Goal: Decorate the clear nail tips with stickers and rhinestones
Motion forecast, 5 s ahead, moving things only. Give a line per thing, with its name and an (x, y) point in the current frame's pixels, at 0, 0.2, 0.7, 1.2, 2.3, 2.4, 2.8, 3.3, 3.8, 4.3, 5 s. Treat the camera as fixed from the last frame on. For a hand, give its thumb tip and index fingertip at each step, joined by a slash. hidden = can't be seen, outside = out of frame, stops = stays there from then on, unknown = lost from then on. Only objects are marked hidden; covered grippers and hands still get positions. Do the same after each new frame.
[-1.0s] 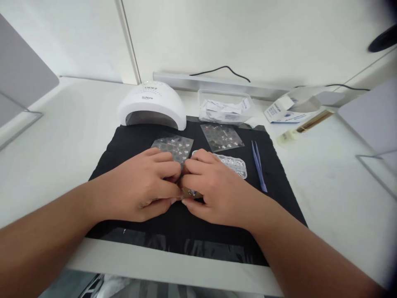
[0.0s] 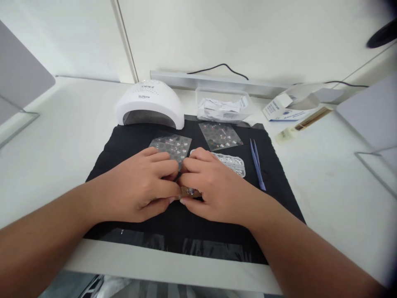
purple tweezers: (257, 166) (257, 166) (257, 166) (257, 166) (257, 166) (257, 166) (257, 166) (257, 166) (258, 165) (289, 154) (304, 155)
left hand: (170, 194)/(177, 199) (171, 194)/(177, 198) (171, 195)/(181, 199) (169, 190)/(171, 196) (160, 199)/(178, 180) (162, 198)/(179, 180) (167, 209)/(187, 180) (158, 157)/(159, 164) (159, 154)/(137, 161) (163, 155)/(144, 162) (173, 160)/(167, 130)
right hand: (183, 194)/(194, 198) (184, 195)/(191, 197) (184, 195)/(188, 196) (188, 197)/(183, 188) unknown

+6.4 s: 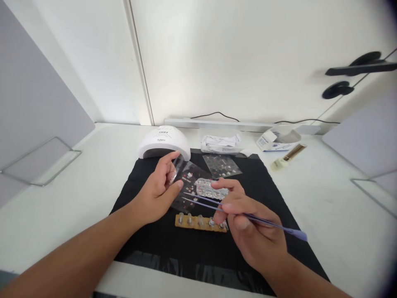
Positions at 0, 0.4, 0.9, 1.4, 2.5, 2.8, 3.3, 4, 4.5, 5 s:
purple tweezers: (245, 215) (247, 208) (261, 219) (265, 223) (269, 230) (268, 232) (264, 232) (264, 234) (264, 235) (262, 230)
clear nail sticker sheet: (194, 187) (199, 190) (205, 214) (202, 213) (200, 212) (198, 214) (196, 219) (195, 227) (195, 229) (194, 232)
left hand: (180, 181)/(179, 152) (181, 188)/(177, 164) (195, 205)/(194, 183) (195, 209)/(197, 186) (192, 206)/(197, 198) (192, 208)/(196, 202) (193, 214)/(196, 208) (195, 217)/(194, 212) (195, 216)/(195, 213) (192, 214)/(198, 207)
right hand: (237, 219)/(224, 212) (245, 209)/(233, 202) (253, 219)/(241, 211) (256, 218)/(243, 210) (263, 228)/(246, 223) (275, 239)/(246, 232) (272, 238)/(244, 232) (279, 244)/(243, 234) (272, 244)/(242, 237) (269, 238)/(239, 234)

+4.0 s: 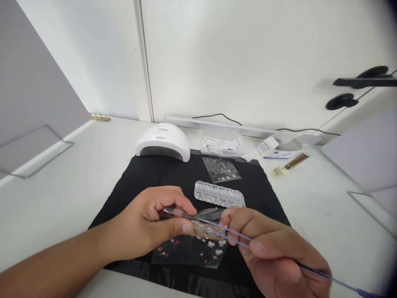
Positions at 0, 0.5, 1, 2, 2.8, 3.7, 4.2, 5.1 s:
purple tweezers: (280, 257) (280, 257) (281, 254) (279, 262) (276, 246) (273, 236) (269, 232) (268, 220)
clear nail sticker sheet: (192, 236) (192, 239) (191, 241) (195, 230) (200, 234) (204, 250) (198, 261) (167, 179)
left hand: (193, 225)/(192, 219) (194, 224)/(193, 220) (190, 221)/(198, 214) (196, 222)/(201, 209) (193, 230)/(198, 230) (194, 242)/(199, 239) (197, 246)/(199, 234) (166, 164)/(167, 160)
right hand: (299, 271)/(253, 255) (290, 270)/(251, 257) (287, 263)/(250, 255) (285, 277)/(248, 257) (284, 256)/(249, 250) (282, 236)/(257, 245) (271, 229)/(252, 232) (268, 209)/(251, 215)

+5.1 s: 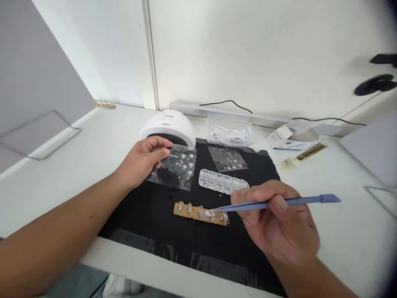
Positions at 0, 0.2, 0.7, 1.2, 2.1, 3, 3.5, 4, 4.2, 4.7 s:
purple tweezers: (276, 204) (269, 198) (247, 193) (243, 185) (244, 184) (239, 185) stops
left hand: (171, 151)/(172, 147) (166, 149)/(162, 127) (187, 204)/(190, 200) (200, 223)/(198, 206) (196, 212)/(204, 209) (196, 212)/(204, 208) (201, 218)/(206, 208) (200, 218)/(202, 211) (201, 218)/(203, 211) (200, 217)/(206, 209)
right hand: (277, 194)/(258, 199) (260, 185)/(246, 190) (238, 183)/(228, 188) (235, 178)/(229, 183) (235, 178)/(230, 184) (228, 179)/(225, 187) stops

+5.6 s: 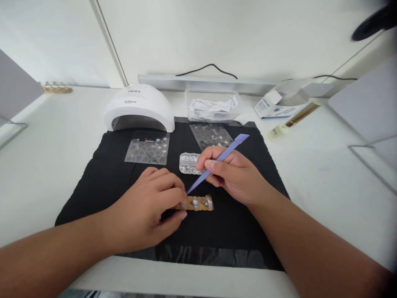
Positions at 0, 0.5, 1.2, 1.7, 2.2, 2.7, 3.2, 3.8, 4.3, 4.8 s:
purple tweezers: (217, 164) (220, 162) (232, 152) stops
left hand: (180, 209)/(183, 211) (180, 209)/(184, 211) (180, 206)/(188, 205) (173, 200)/(189, 208) (173, 201)/(191, 210) (173, 197)/(186, 205) (175, 200)/(188, 210) (183, 213)/(184, 200) (182, 210)/(184, 208) (183, 207)/(182, 211)
right hand: (203, 161)/(200, 170) (207, 156)/(204, 164) (230, 136)/(225, 146) (230, 137)/(225, 146) (230, 138)/(225, 147) (233, 137)/(227, 146) (234, 135)/(226, 146) stops

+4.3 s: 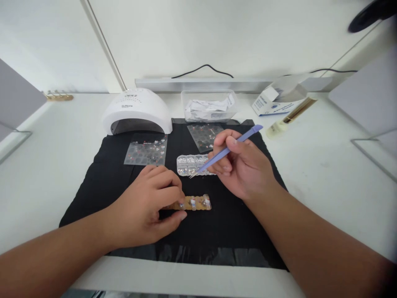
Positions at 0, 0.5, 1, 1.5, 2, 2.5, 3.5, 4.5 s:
clear nail sticker sheet: (146, 151) (146, 151) (146, 151) (146, 151) (146, 151) (146, 151) (152, 153) (156, 150)
left hand: (180, 210)/(181, 208) (181, 208)/(180, 211) (182, 207)/(181, 209) (181, 216)/(182, 211) (166, 212)/(174, 202) (144, 156)/(147, 149) (157, 166)/(153, 136) (155, 160)/(159, 137)
right hand: (226, 134)/(220, 144) (228, 134)/(221, 144) (226, 135)/(220, 144) (228, 134)/(221, 144) (232, 134)/(225, 143) (229, 135)/(223, 145) (221, 139)/(215, 153) (213, 145)/(204, 154)

